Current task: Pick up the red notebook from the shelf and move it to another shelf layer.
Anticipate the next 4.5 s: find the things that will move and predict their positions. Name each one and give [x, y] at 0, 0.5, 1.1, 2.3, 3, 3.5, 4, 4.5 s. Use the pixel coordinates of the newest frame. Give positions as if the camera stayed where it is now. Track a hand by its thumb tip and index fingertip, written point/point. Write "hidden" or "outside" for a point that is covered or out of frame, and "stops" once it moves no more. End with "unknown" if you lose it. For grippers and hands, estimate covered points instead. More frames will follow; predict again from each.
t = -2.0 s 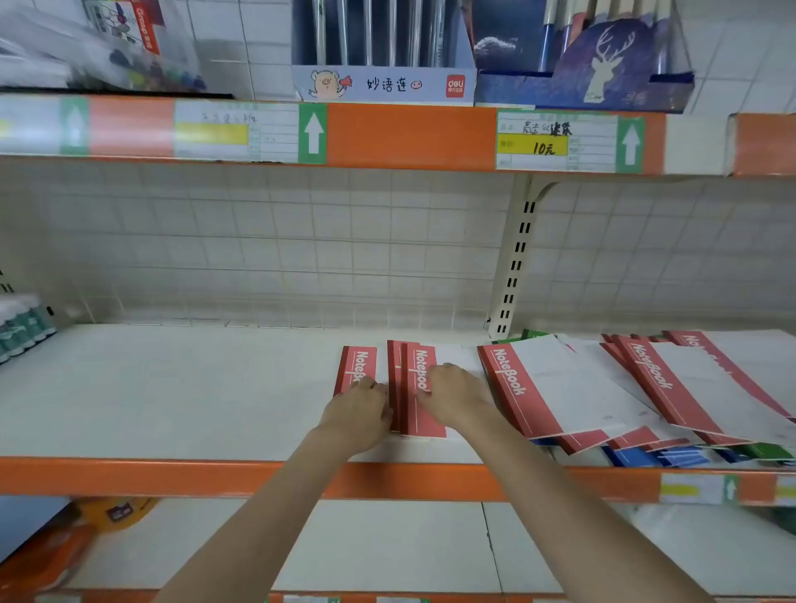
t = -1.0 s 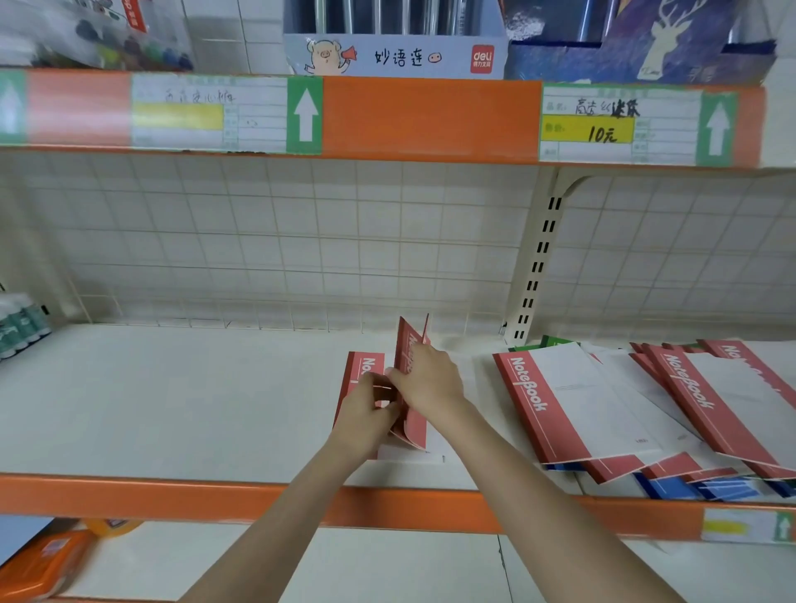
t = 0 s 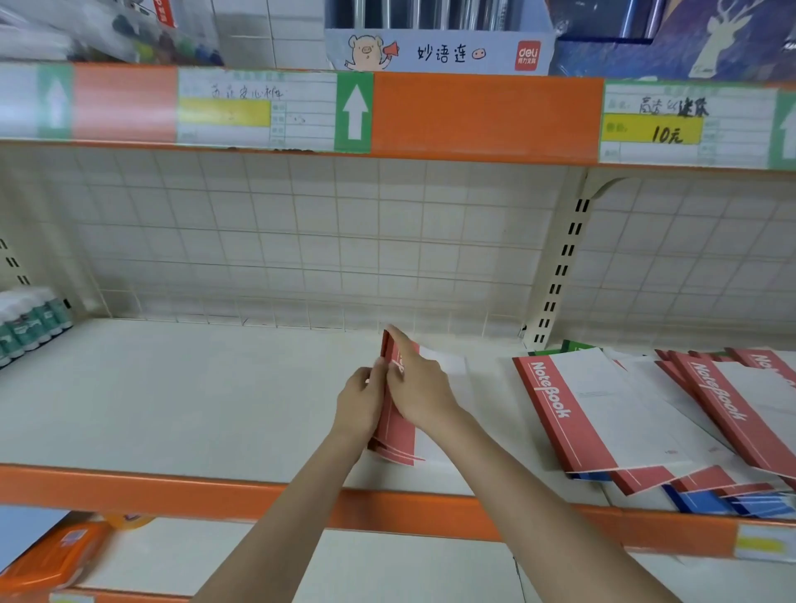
stack of red-and-white notebooks: [417, 400] [433, 387] [428, 353] [764, 541] hidden hidden hidden hidden
left hand: [382, 361]/[390, 380] [402, 381]/[387, 365] [410, 356]/[401, 346] [702, 467]/[687, 473] outside unknown
right hand: [395, 365]/[389, 323] [460, 372]/[471, 363] [452, 368]/[451, 341] outside unknown

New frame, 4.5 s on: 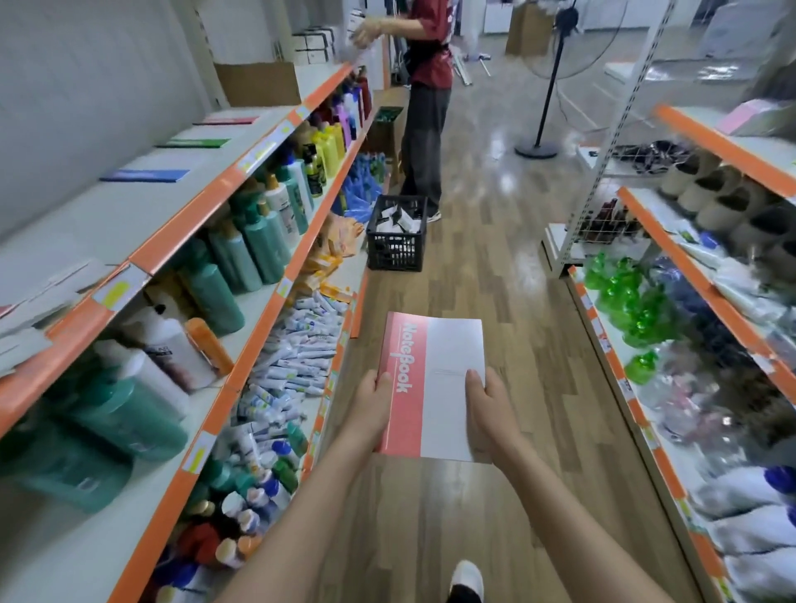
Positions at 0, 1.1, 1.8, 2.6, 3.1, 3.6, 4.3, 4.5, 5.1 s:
stack of red-and-white notebooks: [434, 387] [459, 229] [450, 182] [428, 158] [386, 142] [357, 144] [342, 114] [326, 105] [256, 95]
left hand: [387, 371]/[399, 377] [431, 221]/[438, 226] [427, 177]/[433, 184] [410, 159]/[416, 163] [368, 142]/[375, 148] [343, 152]/[345, 154] [334, 123]/[337, 121] [315, 109]/[320, 112] [242, 100]/[251, 102]
right hand: [470, 369]/[457, 376] [483, 219]/[473, 225] [468, 174]/[461, 181] [440, 150]/[437, 156] [393, 134]/[389, 140] [356, 138]/[349, 138] [332, 111]/[328, 115] [316, 99]/[311, 108] [248, 86]/[251, 100]

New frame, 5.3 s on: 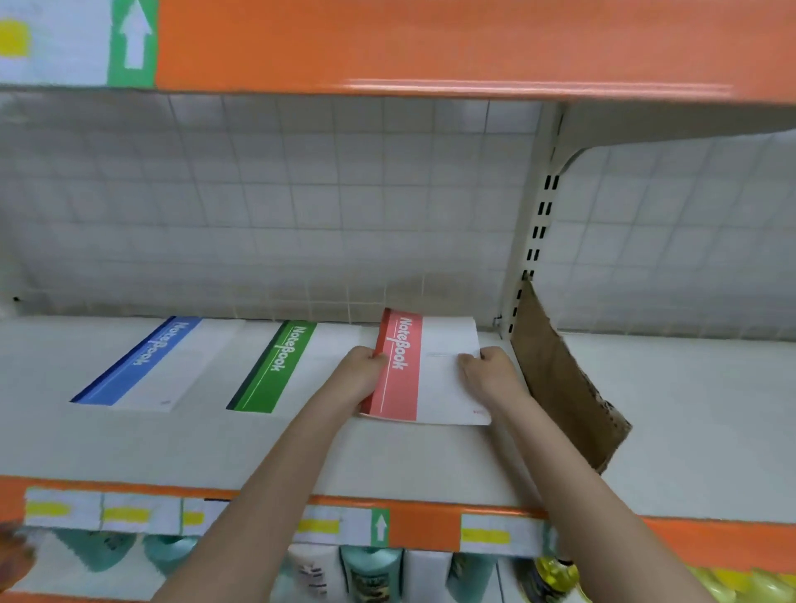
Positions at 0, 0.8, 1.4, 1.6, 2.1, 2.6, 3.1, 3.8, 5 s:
left hand: [384, 356]/[398, 370] [400, 355]/[392, 366] [427, 392]/[397, 371] [426, 424]/[399, 361] [422, 414]/[401, 359] [422, 408]/[405, 357] [311, 391]/[287, 376] outside outside
right hand: [464, 355]/[466, 369] [471, 355]/[479, 366] [455, 355]/[480, 337] [454, 355]/[476, 336] [477, 358]/[480, 339] [477, 362]/[478, 349] [393, 370]/[382, 347] outside outside

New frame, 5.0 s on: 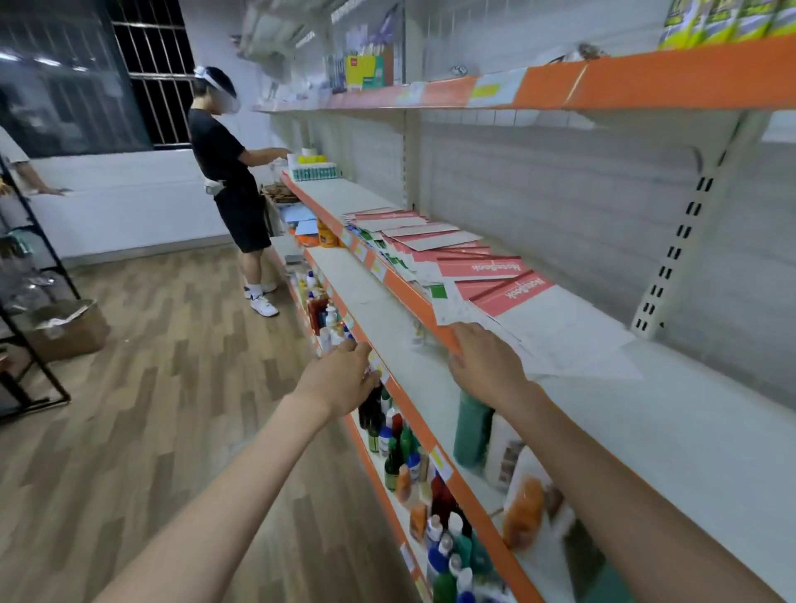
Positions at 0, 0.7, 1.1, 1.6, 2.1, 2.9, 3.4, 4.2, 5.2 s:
stack of red-and-white notebooks: [547, 316] [547, 316] [547, 316] [540, 320] [537, 310] [556, 326] [557, 331] [515, 294] [509, 253]
left hand: [379, 366]/[368, 348] [496, 289]/[497, 281] [518, 288]/[521, 270] [520, 302]/[522, 282] [517, 272]/[538, 264] [509, 292]/[540, 290] [516, 293]/[543, 296] [519, 271]/[526, 277] [492, 235]/[493, 227]
right hand: [454, 350]/[450, 326] [547, 301]/[554, 285] [555, 290]/[570, 277] [530, 304]/[545, 306] [512, 279]/[545, 293] [535, 292]/[558, 291] [525, 301]/[551, 317] [500, 260]/[527, 239] [514, 252]/[512, 251]

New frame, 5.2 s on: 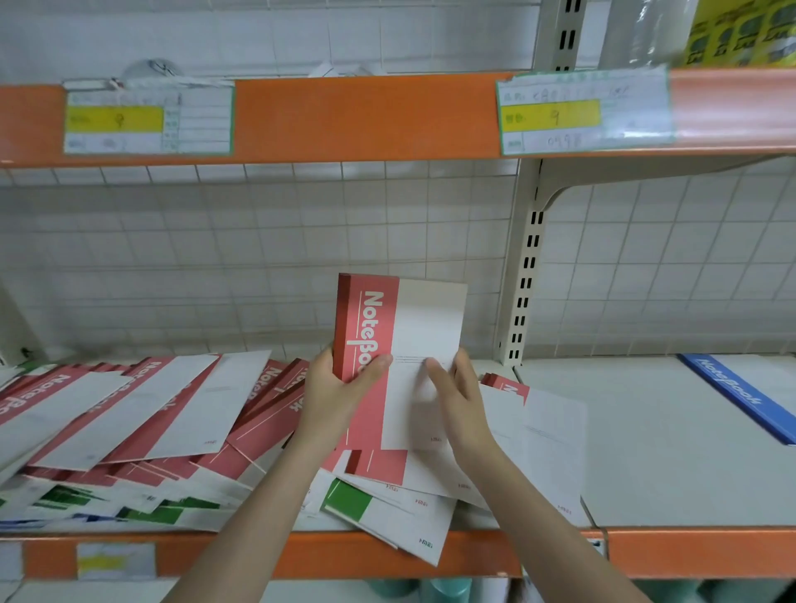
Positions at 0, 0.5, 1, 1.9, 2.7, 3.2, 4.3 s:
stack of red-and-white notebooks: [398, 362] [444, 376] [443, 389] [408, 360] [528, 368] outside outside
left hand: [389, 354]/[377, 341] [380, 392]/[384, 382] [378, 407]/[378, 392] [394, 353]/[379, 336] [479, 331]/[482, 351] outside outside
right hand: [426, 361]/[424, 361] [475, 374]/[482, 379] [477, 386]/[482, 391] [451, 342]/[444, 337] [584, 354]/[561, 367] outside outside

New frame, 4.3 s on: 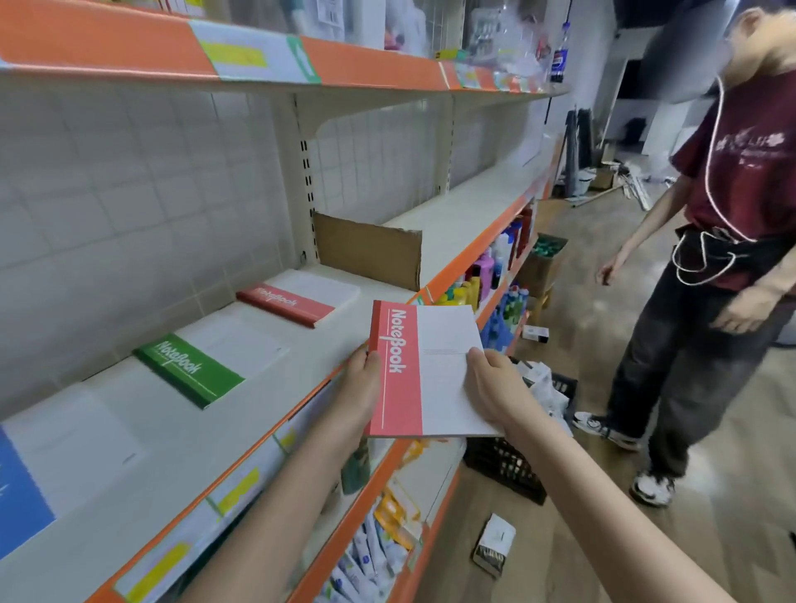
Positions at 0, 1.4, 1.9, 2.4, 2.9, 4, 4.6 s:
stack of red-and-white notebooks: [429, 369] [314, 279] [310, 286] [309, 288] [311, 286] [316, 276] [316, 276]
left hand: [379, 349]/[394, 359] [270, 291]/[290, 303] [271, 293]/[281, 309] [269, 297]/[274, 311] [339, 314]/[285, 293] [338, 307]/[285, 295] [249, 322]/[210, 332]
right hand: [473, 346]/[460, 362] [319, 260]/[333, 269] [316, 265]/[327, 277] [318, 268]/[329, 275] [323, 269]/[314, 272] [337, 305]/[302, 260] [272, 307]/[248, 293]

